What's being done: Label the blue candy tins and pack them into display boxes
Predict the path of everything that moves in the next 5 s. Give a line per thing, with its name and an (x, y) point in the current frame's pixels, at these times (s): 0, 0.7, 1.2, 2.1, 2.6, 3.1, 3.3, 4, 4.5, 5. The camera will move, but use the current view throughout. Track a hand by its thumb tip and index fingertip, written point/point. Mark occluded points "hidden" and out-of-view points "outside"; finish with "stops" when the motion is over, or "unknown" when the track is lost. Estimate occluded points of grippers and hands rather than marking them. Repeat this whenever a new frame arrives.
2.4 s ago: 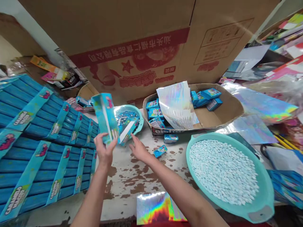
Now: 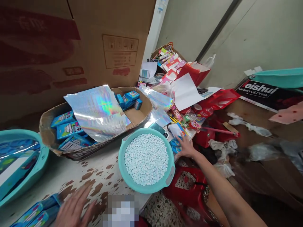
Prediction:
pair of blue candy tins: (38, 214) (38, 214) (38, 214) (38, 214) (38, 214) (28, 223) outside stops
bunch of three blue candy tins: (176, 146) (179, 149) (151, 171) outside outside outside stops
left hand: (91, 203)/(90, 186) (65, 226)/(66, 214) outside outside outside outside outside outside outside/(101, 222) outside
right hand: (177, 154)/(176, 136) (176, 152)/(178, 142) unknown

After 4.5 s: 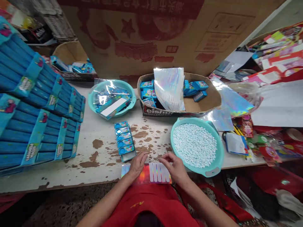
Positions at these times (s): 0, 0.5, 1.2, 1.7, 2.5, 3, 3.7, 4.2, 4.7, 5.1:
narrow holographic sticker sheet: (148, 173) (142, 177) (142, 177) (145, 175) (145, 177) (145, 171) (138, 180) (138, 180) (138, 180) (143, 178)
small holographic label: hidden (130, 155) (123, 152) stops
small holographic label: hidden hidden hidden hidden hidden (149, 168) (124, 150) (120, 145) (124, 145) (124, 145)
left hand: (146, 155)/(149, 155) (131, 157)/(132, 159) (116, 154)/(118, 151) (140, 167)/(142, 166) (141, 165)/(142, 169) (140, 161)/(142, 165) (122, 152)/(122, 154) (116, 146)/(115, 145) (119, 154)/(119, 153) (137, 167)/(138, 173)
right hand: (159, 158)/(160, 161) (134, 151)/(136, 153) (126, 148)/(132, 144) (149, 156)/(147, 153) (145, 174)/(144, 163) (150, 166)/(152, 169) (126, 147)/(130, 143) (125, 143)/(125, 140) (131, 139)/(134, 138) (142, 174)/(139, 166)

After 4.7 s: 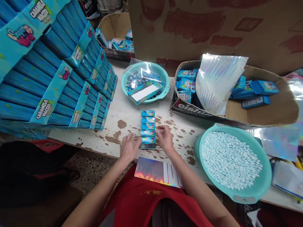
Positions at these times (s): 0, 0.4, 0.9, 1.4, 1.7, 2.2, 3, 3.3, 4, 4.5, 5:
narrow holographic sticker sheet: (159, 173) (161, 170) (163, 168) (158, 166) (158, 166) (158, 166) (161, 166) (164, 168) (159, 167) (159, 167) (160, 169)
small holographic label: hidden hidden (165, 158) (148, 130) (145, 125) (149, 125) stops
small holographic label: hidden hidden hidden hidden hidden hidden hidden (164, 154) (145, 119) (148, 120) (148, 119)
left hand: (143, 140)/(141, 138) (156, 157)/(155, 162) (157, 150)/(159, 153) (146, 132)/(146, 130) (140, 123)/(141, 123) unknown
right hand: (157, 130)/(159, 129) (159, 165)/(157, 157) (171, 157)/(172, 161) (153, 131)/(152, 132) (149, 124)/(149, 125) (155, 123)/(157, 123) (161, 164)/(157, 164) (170, 155)/(172, 158) (149, 118)/(150, 119) (155, 116)/(157, 117) (153, 161)/(152, 155)

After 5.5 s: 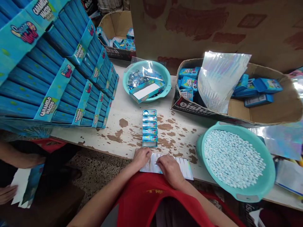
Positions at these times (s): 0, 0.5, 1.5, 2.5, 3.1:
small holographic label: (157, 163) (160, 146) (149, 112) (144, 109) hidden
left hand: (150, 152)/(151, 155) (158, 148)/(159, 149) unknown
right hand: (159, 160)/(159, 163) (164, 145)/(165, 148) (151, 110)/(154, 105) (160, 140)/(161, 144) (177, 166)/(176, 166)

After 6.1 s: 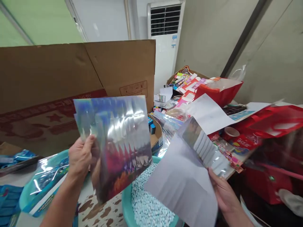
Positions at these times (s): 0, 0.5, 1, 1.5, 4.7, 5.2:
narrow holographic sticker sheet: (204, 146) (140, 141) (172, 122) (179, 110) (163, 119) (167, 119)
stack of used holographic sheets: (118, 142) (120, 129) (160, 116) (170, 109) (161, 113) (161, 113)
large white-backed sheet: (182, 183) (124, 177) (168, 149) (182, 128) (171, 132) (176, 132)
left hand: (95, 135)/(95, 137) (112, 148)/(109, 149) (154, 123)/(150, 128) (160, 118)/(157, 117) unknown
right hand: (207, 167)/(201, 164) (159, 148)/(153, 145) (189, 131)/(184, 130) (191, 113)/(190, 112) (174, 116)/(174, 117) (179, 122)/(181, 117)

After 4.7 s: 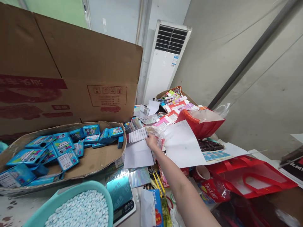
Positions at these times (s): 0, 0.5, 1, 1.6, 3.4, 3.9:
turquoise basin of white candies: (71, 213) (71, 213) (71, 213) outside outside outside
right hand: (145, 137)/(146, 137) (146, 146)/(151, 140) (125, 223)/(127, 208) outside outside/(98, 213) outside

